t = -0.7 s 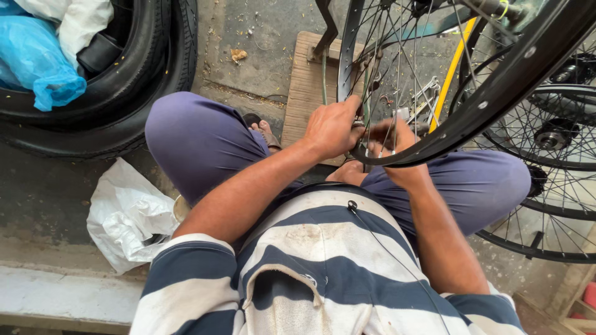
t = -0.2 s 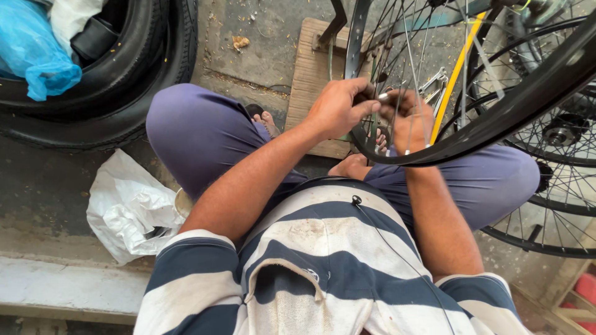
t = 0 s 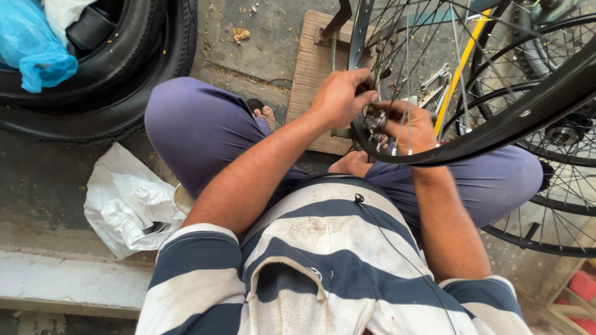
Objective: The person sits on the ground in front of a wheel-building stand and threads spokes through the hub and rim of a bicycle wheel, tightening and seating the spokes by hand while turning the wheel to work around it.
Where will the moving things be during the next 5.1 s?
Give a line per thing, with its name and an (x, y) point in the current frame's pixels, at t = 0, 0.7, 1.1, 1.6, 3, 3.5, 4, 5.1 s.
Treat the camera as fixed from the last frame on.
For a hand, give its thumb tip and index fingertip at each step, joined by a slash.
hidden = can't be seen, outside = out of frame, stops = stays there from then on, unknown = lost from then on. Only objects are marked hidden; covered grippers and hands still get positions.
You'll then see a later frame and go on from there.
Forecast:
black spoked bicycle wheel: (456, 61) (456, 59) (462, 39) (454, 44) (416, 75) (415, 78) (438, 79) (436, 82)
small round silver spoke wrench: (374, 119) (371, 134) (372, 129) (372, 127) (380, 102) (369, 110) (364, 117) (364, 114)
left hand: (376, 95)/(372, 88) (373, 113)/(363, 99) (366, 129)/(379, 119) (370, 129)/(377, 111) (343, 152)/(346, 136) (341, 157)/(346, 140) (380, 174)/(374, 144) (382, 174)/(378, 146)
right hand: (380, 119)/(378, 105) (371, 136)/(373, 128) (381, 155)/(383, 145) (375, 153)/(378, 147) (392, 106)/(390, 100) (363, 122)/(363, 113) (360, 118)/(358, 117) (362, 116)/(359, 116)

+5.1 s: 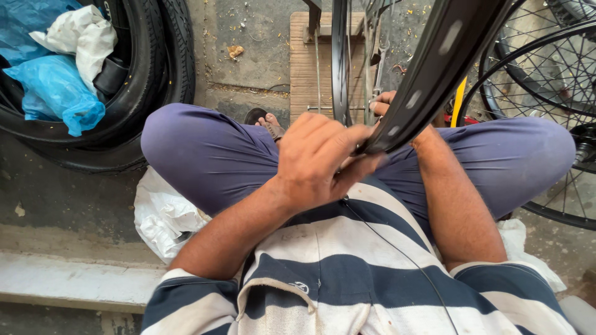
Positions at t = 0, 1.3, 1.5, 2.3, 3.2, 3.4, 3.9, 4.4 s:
black spoked bicycle wheel: (410, 61) (430, 35) (440, 31) (453, 28) (452, 2) (436, 2) (414, 22) (404, 52)
small round silver spoke wrench: (375, 102) (375, 92) (370, 96) hidden hidden (367, 125) (347, 100) hidden
left hand: (371, 168)/(358, 140) (350, 71)/(345, 56) (362, 71)/(359, 58) (373, 92)/(361, 79) (373, 108)/(361, 89) (358, 128)/(373, 106) (348, 99)/(347, 81) (357, 156)/(351, 137)
right hand: (373, 105)/(371, 105) (381, 99)/(379, 79) (375, 102)/(372, 84) (368, 126)/(371, 116) (362, 136)/(366, 131) (373, 151)/(377, 136) (351, 109)/(352, 91) (385, 88)/(391, 70)

